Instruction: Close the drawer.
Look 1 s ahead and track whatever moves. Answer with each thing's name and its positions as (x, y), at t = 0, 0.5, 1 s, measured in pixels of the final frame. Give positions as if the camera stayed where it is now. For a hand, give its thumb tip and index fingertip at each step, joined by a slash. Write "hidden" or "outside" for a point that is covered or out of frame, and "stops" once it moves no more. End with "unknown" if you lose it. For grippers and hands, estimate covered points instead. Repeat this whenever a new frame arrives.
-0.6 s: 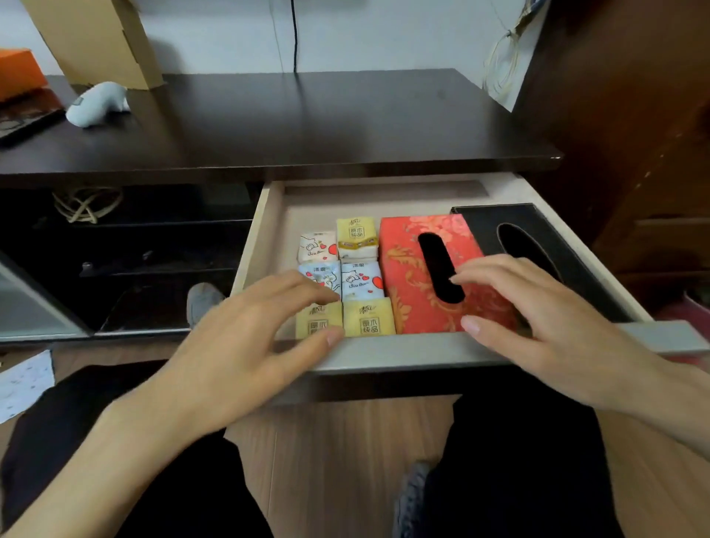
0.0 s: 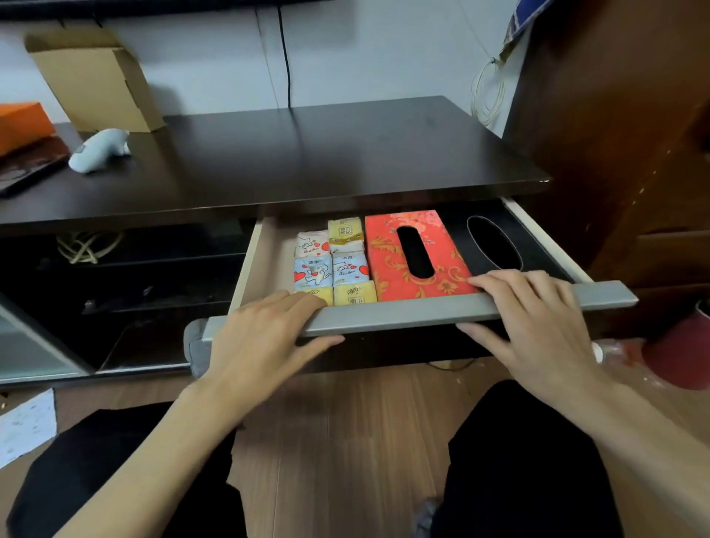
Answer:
dark drawer with silver handle: (416, 311) (399, 260) (400, 264)
left hand: (340, 338)/(320, 316) (327, 272)/(315, 246) (310, 322)/(263, 281)
right hand: (464, 322)/(479, 282) (447, 272)/(456, 234) (474, 302)/(524, 257)

